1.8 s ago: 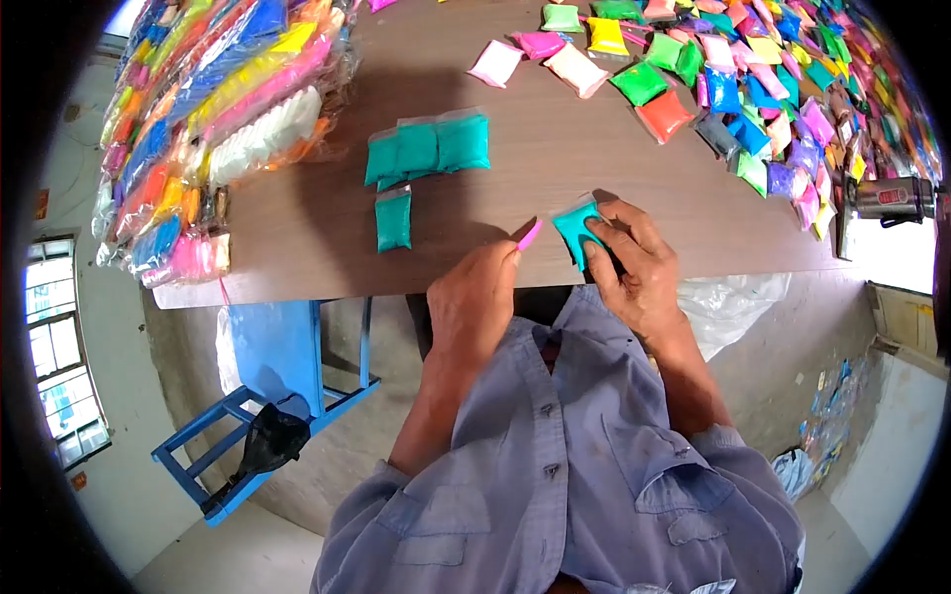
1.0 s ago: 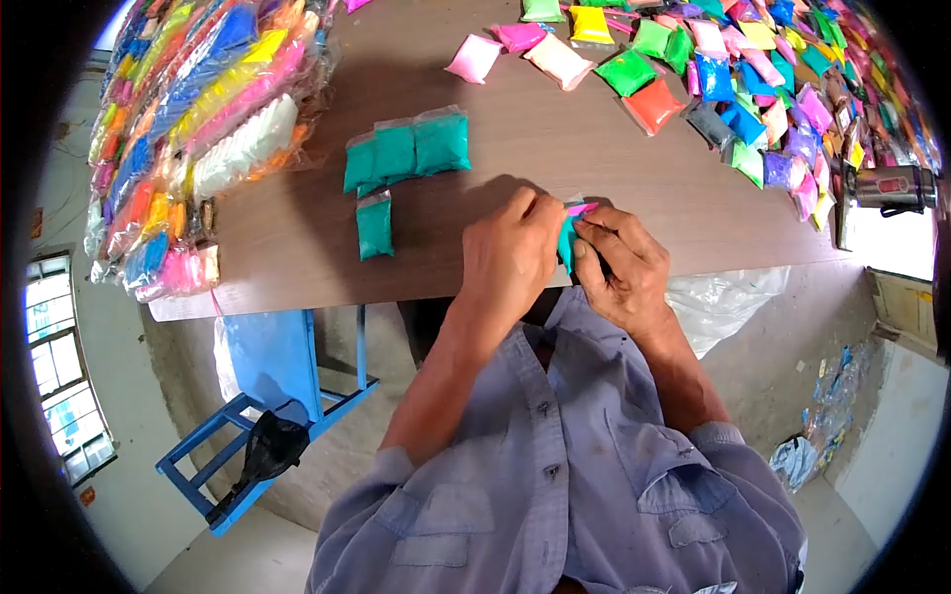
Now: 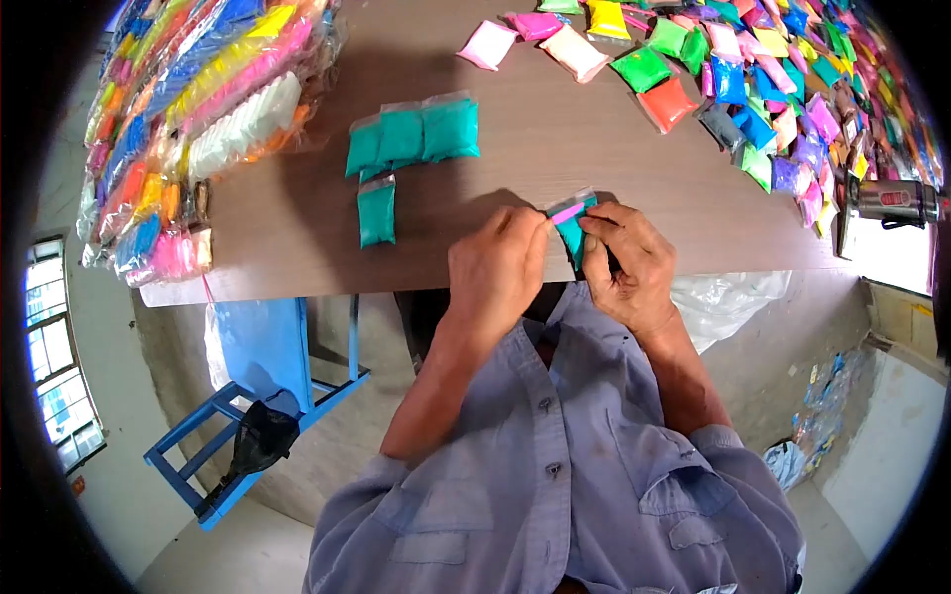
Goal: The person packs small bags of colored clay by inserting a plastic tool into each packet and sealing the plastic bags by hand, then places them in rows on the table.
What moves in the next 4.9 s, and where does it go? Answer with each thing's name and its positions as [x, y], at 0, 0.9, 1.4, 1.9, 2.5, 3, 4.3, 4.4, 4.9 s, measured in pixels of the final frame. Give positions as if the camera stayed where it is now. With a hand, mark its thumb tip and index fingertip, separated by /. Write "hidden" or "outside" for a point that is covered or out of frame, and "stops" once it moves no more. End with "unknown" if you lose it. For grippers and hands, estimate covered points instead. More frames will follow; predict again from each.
pink plastic clay tool: [557, 218] [580, 209] [562, 221] [551, 228] [544, 216] [556, 233] [509, 243] [515, 247] [496, 243]
teal clay packet: [575, 230] [579, 234] [576, 236] [574, 237] [579, 237] [578, 237] [570, 246] [570, 246] [560, 245]
left hand: [543, 226]/[537, 226] [566, 211]/[559, 210] [549, 229]/[544, 227] [541, 239]/[536, 239] [530, 230]/[530, 228] [537, 248]/[535, 246] [500, 254]/[492, 255] [504, 259]/[497, 260] [486, 262]/[484, 261]
right hand: [598, 234]/[589, 224] [600, 236]/[594, 226] [596, 235]/[594, 227] [599, 235]/[595, 225] [596, 243]/[609, 212] [596, 244]/[607, 211] [656, 271]/[648, 234] [626, 273]/[605, 235] [590, 270]/[576, 230]

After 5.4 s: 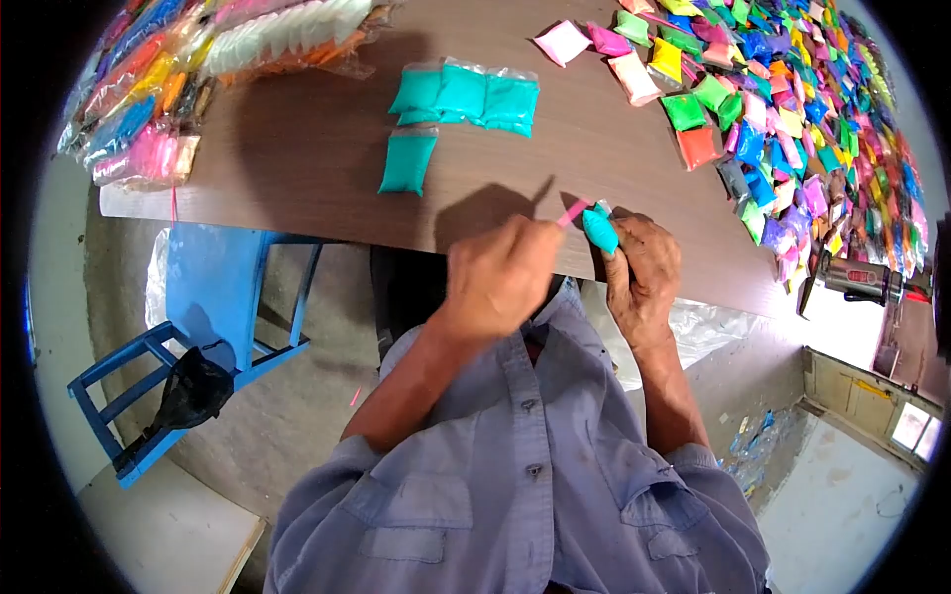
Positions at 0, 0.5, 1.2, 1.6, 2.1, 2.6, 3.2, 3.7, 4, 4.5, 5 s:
pink plastic clay tool: [566, 218] [607, 243] [325, 141] [316, 130] stops
teal clay packet: [600, 229] [605, 227] [587, 242] [578, 235] [585, 241] [586, 238] [524, 204] [452, 164] stops
left hand: [546, 240]/[547, 235] [574, 259]/[578, 255] [322, 150]/[318, 153] [312, 141]/[310, 145] stops
right hand: [607, 247]/[613, 226] [611, 244]/[614, 229] [578, 282]/[600, 234] [559, 276]/[583, 218] [565, 292]/[590, 225] [570, 293]/[585, 233] [522, 239]/[520, 212] [456, 191]/[446, 161] [459, 191]/[449, 161] [465, 195]/[458, 160] [505, 200]/[502, 175]

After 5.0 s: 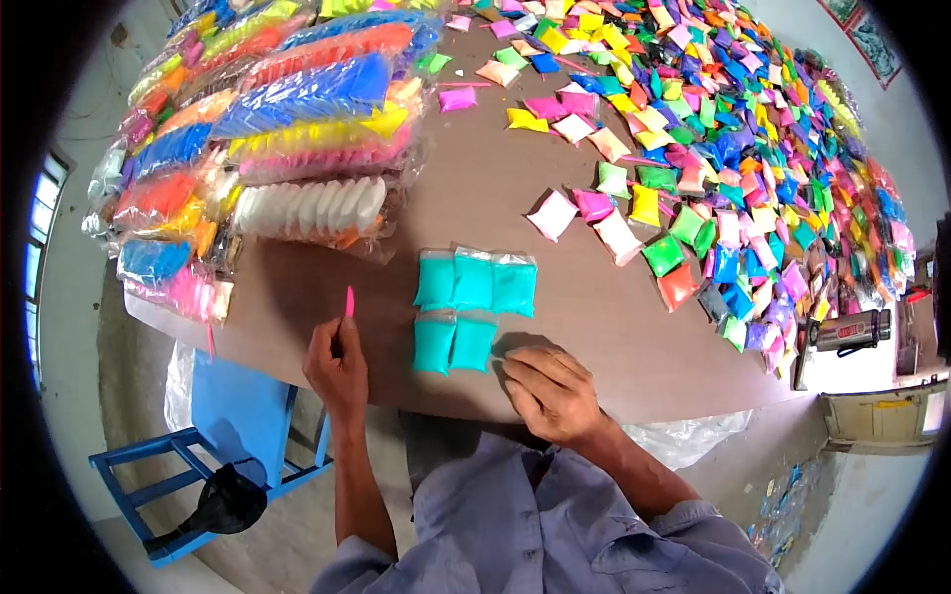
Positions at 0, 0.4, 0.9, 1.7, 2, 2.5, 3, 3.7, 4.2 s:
pink plastic clay tool: [349, 310] [347, 312] [348, 311] [346, 310] [352, 308] [355, 308] [353, 308] [352, 310] [368, 315]
teal clay packet: hidden [726, 186] [726, 186] [726, 186] [726, 186] [726, 186] [726, 186] [768, 206] [664, 349]
left hand: [346, 320]/[345, 322] [343, 322]/[344, 322] [347, 321]/[345, 319] [344, 320]/[344, 319] [350, 318]/[352, 331] [352, 317]/[351, 329] [350, 316]/[351, 326] [349, 319]/[350, 324] [367, 325]/[361, 318]
right hand: [515, 380]/[512, 363] [574, 366]/[575, 352] [624, 348]/[627, 332] [628, 346]/[630, 332] [628, 347]/[630, 335] [628, 352]/[633, 337] [764, 212]/[762, 204] [781, 224]/[782, 224] [680, 368]/[670, 388]

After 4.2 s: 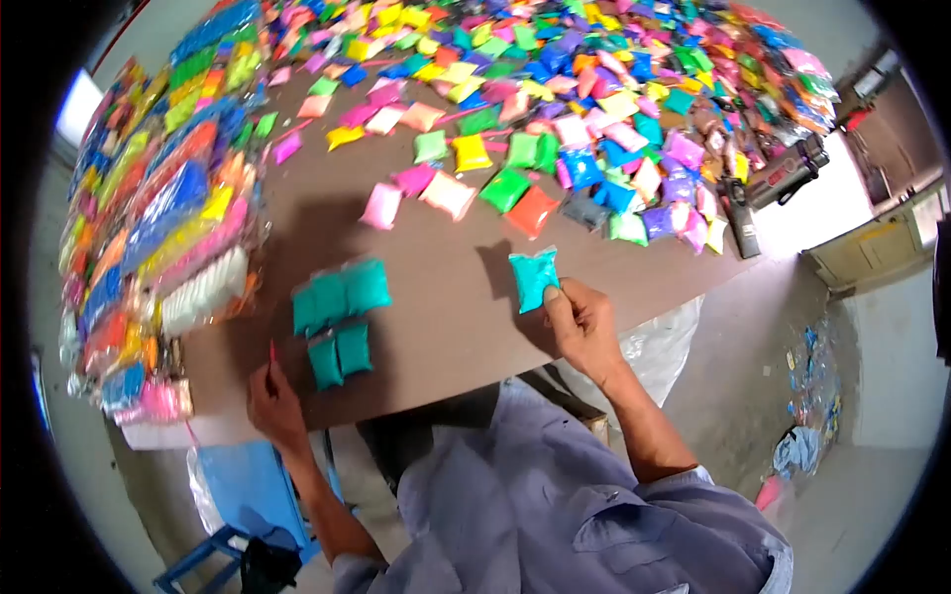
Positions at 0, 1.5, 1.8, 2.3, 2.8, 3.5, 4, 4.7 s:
teal clay packet: [535, 279] [482, 338] [482, 341] [488, 348] [487, 330] [494, 319] [483, 334] [487, 346]
left hand: [274, 367]/[269, 363] [472, 324]/[471, 338] [475, 323]/[472, 338] [471, 322]/[472, 338] [478, 329]/[473, 332] [490, 333]/[477, 345] [482, 330]/[473, 339] [479, 325]/[472, 338]
right hand: [550, 292]/[553, 315] [488, 326]/[500, 330] [490, 317]/[497, 327] [488, 322]/[491, 327] [485, 311]/[486, 322] [494, 300]/[490, 312] [491, 312]/[489, 317] [491, 316]/[491, 318]

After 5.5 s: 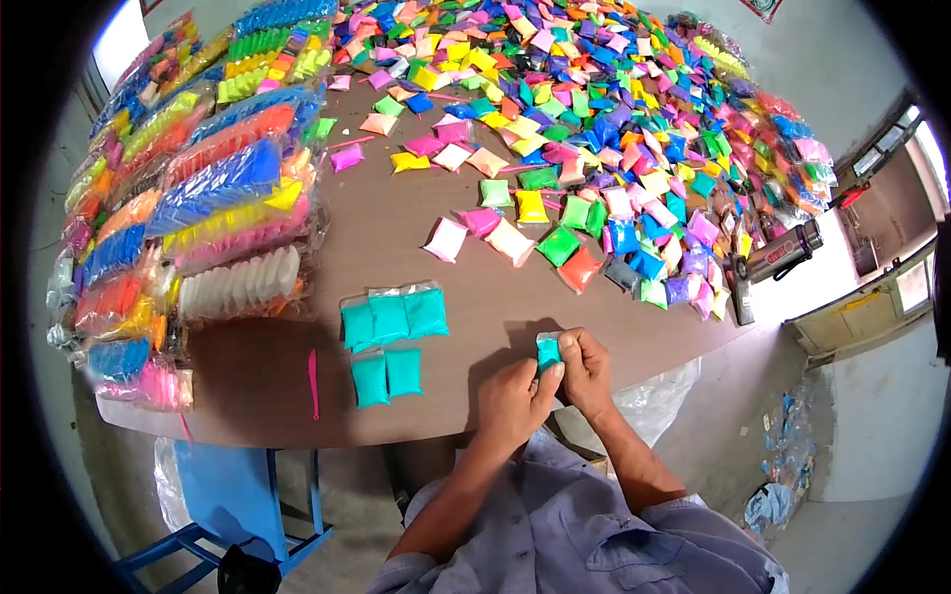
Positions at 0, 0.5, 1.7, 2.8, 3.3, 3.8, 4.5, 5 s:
teal clay packet: [548, 356] [551, 357] [537, 373] [524, 311] [513, 304] [525, 290] [521, 303] [515, 296]
left hand: [558, 369]/[536, 383] [560, 369]/[535, 386] [526, 348]/[522, 352] [497, 292]/[502, 296] [490, 306]/[495, 317] [507, 296]/[505, 301] [501, 301]/[503, 314] [500, 301]/[504, 311]
right hand: [564, 336]/[555, 349] [566, 333]/[555, 347] [548, 344]/[544, 349] [529, 276]/[530, 285] [531, 298]/[524, 277] [538, 302]/[530, 276] [535, 284]/[522, 279] [531, 285]/[525, 292]

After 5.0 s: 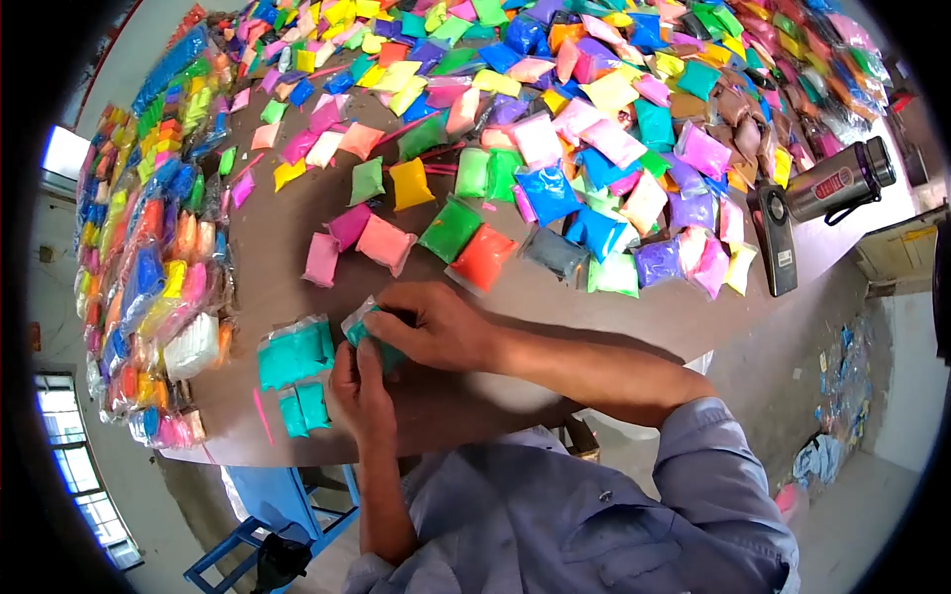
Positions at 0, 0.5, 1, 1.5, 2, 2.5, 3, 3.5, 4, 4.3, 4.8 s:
teal clay packet: [371, 333] [363, 326] [364, 315] [368, 311] [368, 323] [371, 335] [378, 347] [378, 346] [371, 335] [369, 331] [364, 321]

